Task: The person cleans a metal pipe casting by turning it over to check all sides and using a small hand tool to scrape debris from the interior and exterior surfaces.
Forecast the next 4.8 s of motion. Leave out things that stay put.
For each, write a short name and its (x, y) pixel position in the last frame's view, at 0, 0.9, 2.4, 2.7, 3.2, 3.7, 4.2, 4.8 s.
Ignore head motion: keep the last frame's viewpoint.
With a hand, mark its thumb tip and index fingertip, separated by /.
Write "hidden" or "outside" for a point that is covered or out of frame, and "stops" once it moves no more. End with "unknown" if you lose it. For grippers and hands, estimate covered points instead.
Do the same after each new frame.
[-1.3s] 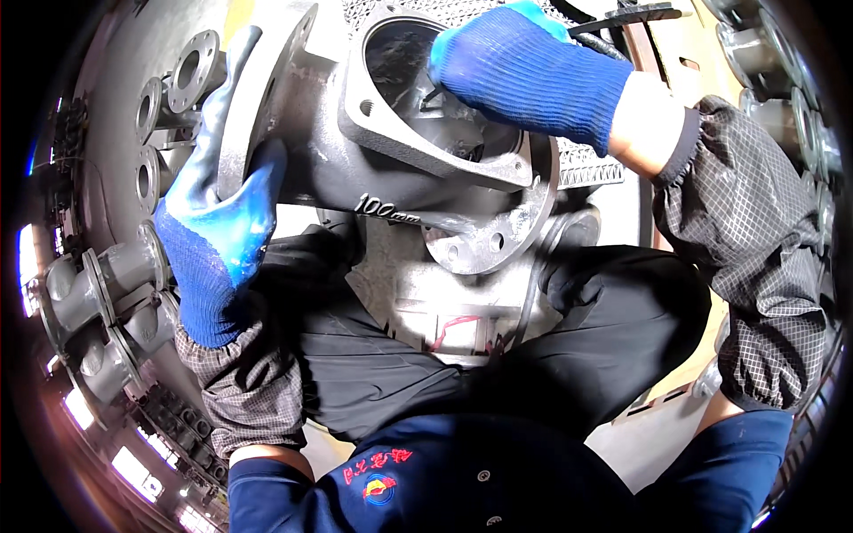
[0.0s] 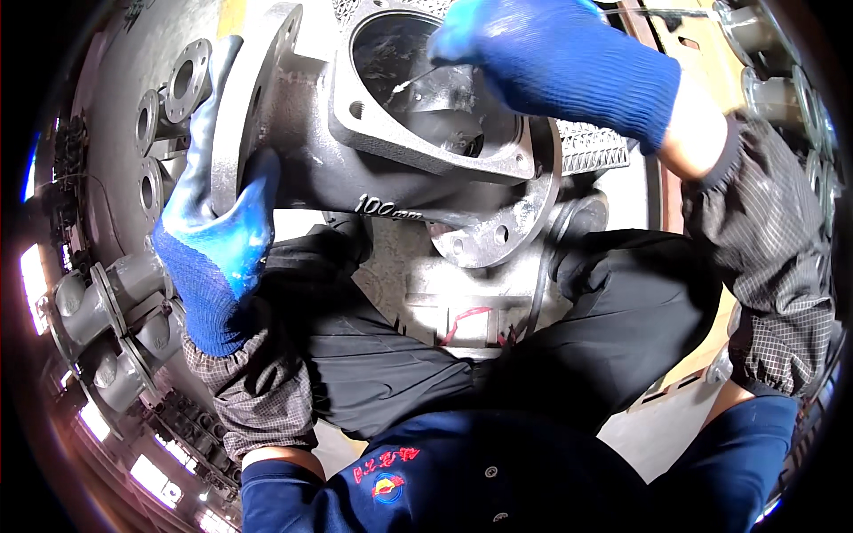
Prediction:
gray flanged metal pipe casting: (389, 144) (404, 140) (394, 162) (385, 167) (397, 160) (394, 153) (415, 156) (386, 162)
small thin metal scraper tool: (426, 73) hidden (537, 111) (524, 108) (522, 103) (536, 104) (557, 121) (527, 106)
left hand: (268, 153)/(219, 95) (285, 145)/(246, 98) (225, 190)/(219, 133) (415, 109)/(445, 125) (404, 80)/(403, 83) outside (383, 160)/(427, 72) (420, 113)/(431, 122)
right hand: (481, 55)/(462, 43) (469, 68)/(451, 64) (527, 112)/(528, 116) (518, 110)/(519, 114) (516, 107)/(516, 112) (528, 107)/(524, 111) (538, 119)/(539, 118) (515, 110)/(516, 117)

